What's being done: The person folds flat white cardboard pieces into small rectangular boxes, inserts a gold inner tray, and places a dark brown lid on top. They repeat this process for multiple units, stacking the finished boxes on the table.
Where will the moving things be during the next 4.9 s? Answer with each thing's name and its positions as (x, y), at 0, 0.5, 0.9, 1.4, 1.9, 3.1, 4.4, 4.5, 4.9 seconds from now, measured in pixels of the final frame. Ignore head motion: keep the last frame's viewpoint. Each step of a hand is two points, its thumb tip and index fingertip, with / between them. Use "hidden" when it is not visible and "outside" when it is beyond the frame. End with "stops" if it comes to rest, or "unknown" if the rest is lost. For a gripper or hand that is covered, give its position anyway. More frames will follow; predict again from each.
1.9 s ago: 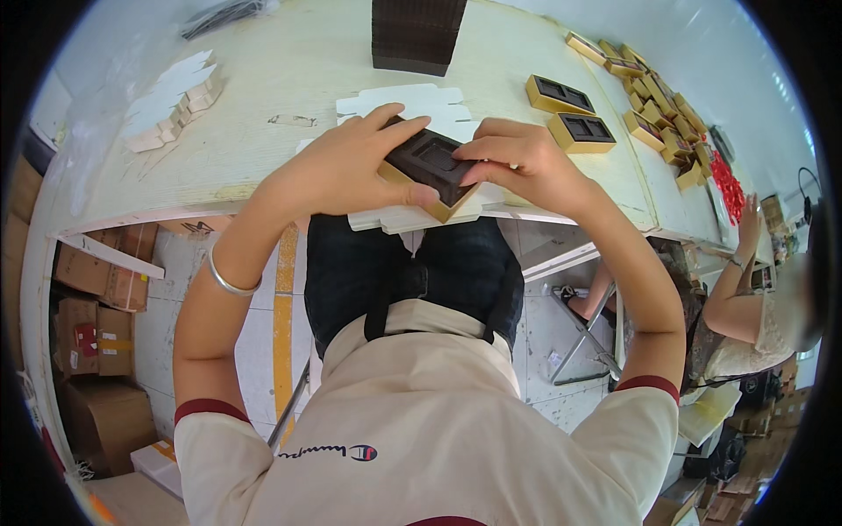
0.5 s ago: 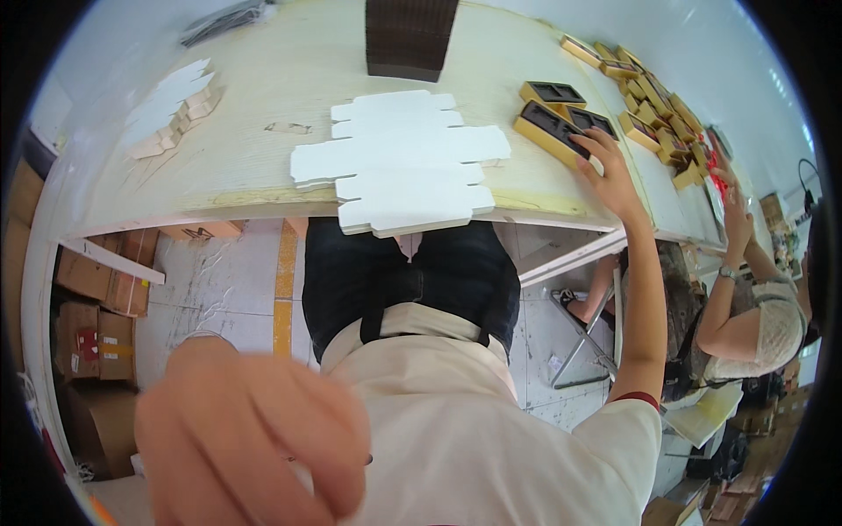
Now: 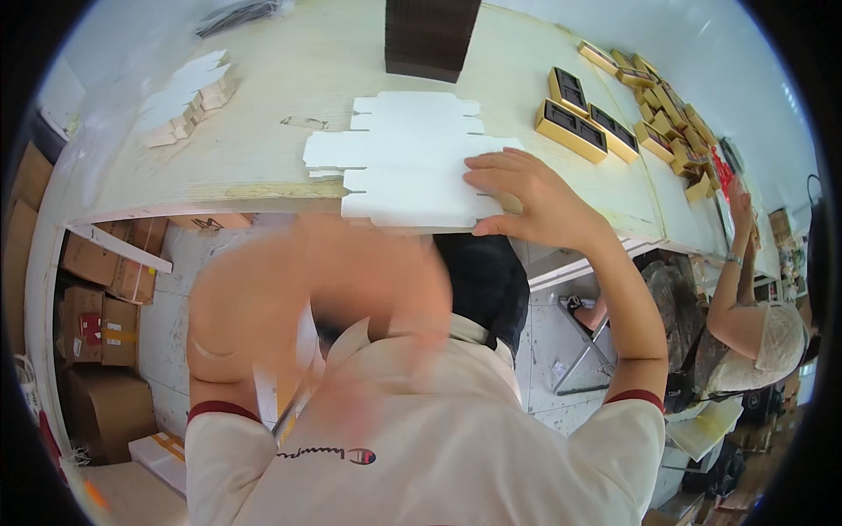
left hand: (358, 428)/(396, 368) (401, 209)/(393, 182) (407, 223)/(403, 201) (399, 220)/(397, 185) (407, 175)/(396, 173) (397, 145)/(399, 137) (401, 208)/(408, 175) (393, 204)/(400, 181) (396, 178)/(392, 171)
right hand: (482, 229)/(473, 178) (486, 199)/(471, 179) (496, 207)/(484, 191) (486, 227)/(480, 191) (483, 181)/(477, 167) (440, 146)/(450, 151) (447, 165)/(452, 154) (447, 163)/(452, 152) (440, 183)/(433, 165)

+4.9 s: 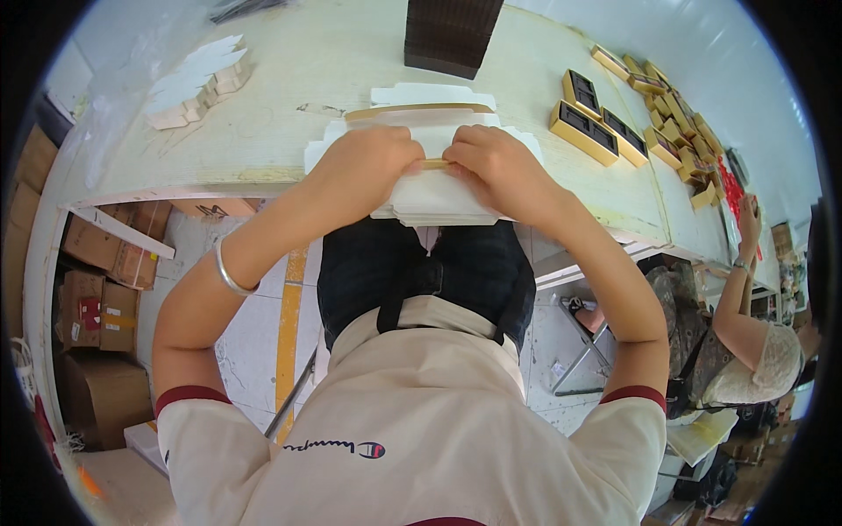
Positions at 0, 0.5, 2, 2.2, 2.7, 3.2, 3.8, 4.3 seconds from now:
gold and white folding box: (428, 139) (407, 139) (445, 154) (445, 152) (434, 152) (436, 150) (438, 145) (433, 141)
left hand: (413, 169)/(408, 161) (392, 112)/(381, 107) (441, 211)/(436, 177) (455, 203)/(441, 181) (444, 196)/(428, 188) (424, 187)/(425, 185) (428, 164)/(434, 131) (432, 191)/(419, 174)
right hand: (456, 176)/(449, 157) (453, 151)/(451, 146) (453, 197)/(458, 185) (459, 205)/(461, 180) (470, 232)/(452, 177) (457, 197)/(456, 180) (452, 163)/(457, 152) (446, 184)/(448, 176)

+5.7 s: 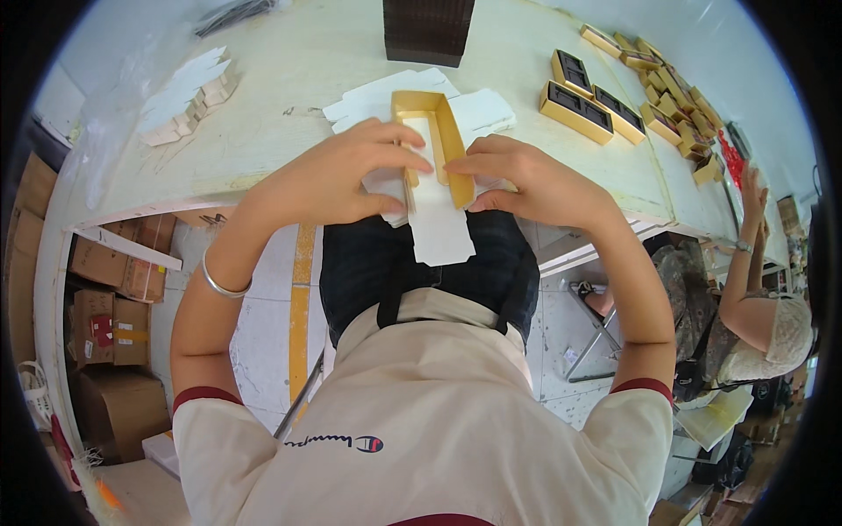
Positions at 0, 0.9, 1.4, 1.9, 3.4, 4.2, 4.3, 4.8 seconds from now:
gold and white folding box: (430, 155) (421, 141) (421, 140) (420, 131) (432, 121) (441, 154) (431, 152) (435, 168)
left hand: (388, 198)/(415, 172) (431, 186)/(419, 182) (423, 142)/(416, 155) (428, 187)/(414, 176) (402, 155)/(401, 101) (399, 162)/(424, 106) (393, 158)/(418, 101) (437, 177)/(434, 109)
right hand: (479, 200)/(453, 176) (476, 222)/(458, 182) (444, 165)/(453, 127) (443, 190)/(437, 180) outside (458, 95)/(486, 111) (472, 112)/(470, 100) (480, 161)/(453, 138)

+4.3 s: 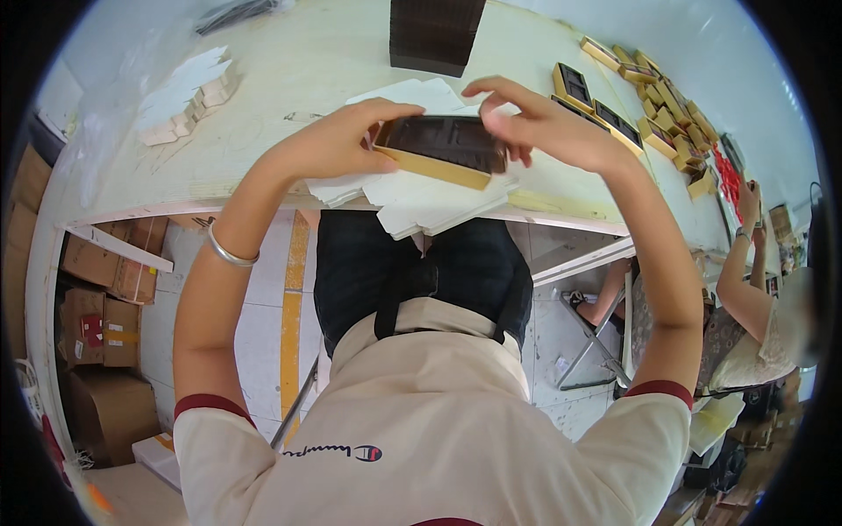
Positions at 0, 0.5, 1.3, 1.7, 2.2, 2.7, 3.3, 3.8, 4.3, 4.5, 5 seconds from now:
gold and white folding box: (439, 166) (443, 182) (447, 181) (441, 174) (590, 94) (603, 108) stops
dark brown plastic tray: (442, 142) (446, 156) (452, 158) (444, 151) (592, 86) (609, 102) stops
gold and white folding box: hidden hidden hidden hidden (427, 152) (425, 154) (428, 144) (430, 136) (439, 64) (426, 131) (427, 163)
stack of flat white cardboard blanks: (418, 192) (418, 192) (418, 192) (418, 192) (432, 160) (426, 167) stops
left hand: (398, 169)/(425, 112) (443, 190)/(441, 121) (443, 162)/(439, 118) (431, 185)/(441, 122) (435, 232)/(437, 176) (402, 218)/(412, 173) (408, 156)/(403, 149) (415, 154)/(402, 152) (439, 109)/(427, 107) (419, 90)/(423, 101) (429, 138)/(431, 109)
right hand: (482, 127)/(478, 113) (486, 175)/(460, 152) (470, 182)/(462, 153) (458, 198)/(455, 153) (606, 109)/(608, 91) (483, 220)/(468, 175) (465, 174)/(462, 158) (456, 159)/(454, 149) (456, 120)/(464, 116) (464, 187)/(461, 130) (477, 208)/(474, 195)

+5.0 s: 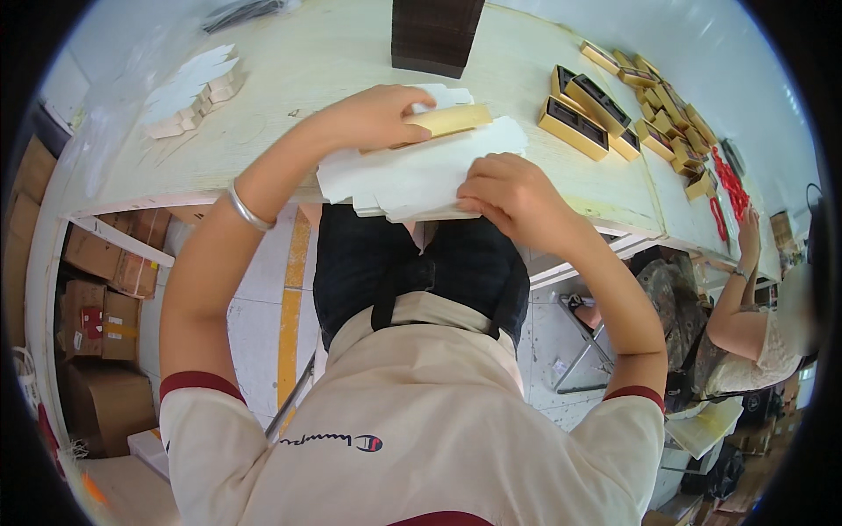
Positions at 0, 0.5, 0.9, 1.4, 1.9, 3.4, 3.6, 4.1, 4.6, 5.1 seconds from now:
gold and white folding box: (424, 158) (429, 150) (429, 148) (423, 147) (414, 142) (422, 147) (427, 149) (422, 140) (446, 136) (432, 149)
left hand: (426, 134)/(429, 108) (428, 206)/(428, 171) (422, 180)/(422, 170) (432, 112)/(415, 102) (401, 132)/(409, 95) (423, 162)/(415, 170) (428, 158)/(426, 133) (429, 188)/(420, 175) (420, 182)/(419, 156) (423, 201)/(424, 181)
right hand: (471, 202)/(469, 189) (458, 156)/(459, 148) (459, 161)/(460, 147) (462, 166)/(471, 160) (487, 142)/(471, 132) (441, 177)/(441, 154) (444, 168)/(451, 144) (437, 188)/(437, 179) (433, 181)/(438, 162) (470, 197)/(460, 184)

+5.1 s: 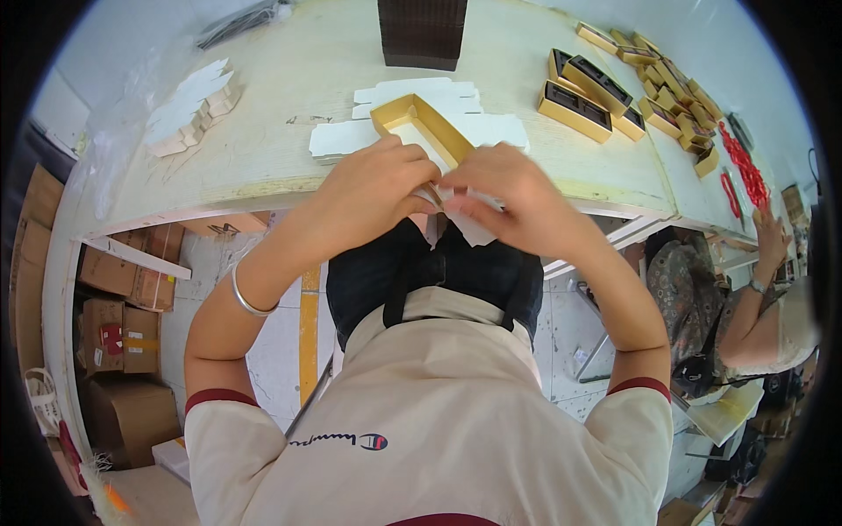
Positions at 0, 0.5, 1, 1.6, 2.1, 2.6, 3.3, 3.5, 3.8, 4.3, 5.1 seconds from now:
gold and white folding box: (426, 145) (418, 145) (412, 151) (413, 144) (412, 136) (425, 152) (422, 150) (423, 151) (420, 152) (431, 165) (438, 184)
dark brown plastic tray: hidden hidden hidden hidden hidden hidden hidden hidden hidden (490, 142) (441, 158)
left hand: (423, 198)/(421, 178) (410, 200)/(402, 181) (422, 197)/(405, 192) (419, 163)/(413, 129) (423, 178)/(413, 162) (404, 201)/(388, 183) (407, 188)/(388, 129) (403, 191)/(384, 117) (399, 190)/(376, 119) (406, 199)/(402, 112) (440, 204)/(425, 120)
right hand: (469, 190)/(457, 178) (444, 185)/(450, 171) (467, 227)/(448, 197) (436, 169)/(433, 128) (434, 183)/(427, 172) (457, 118)/(446, 98) (457, 26)/(457, 3) outside outside (518, 70)/(512, 117) (480, 177)/(463, 141)

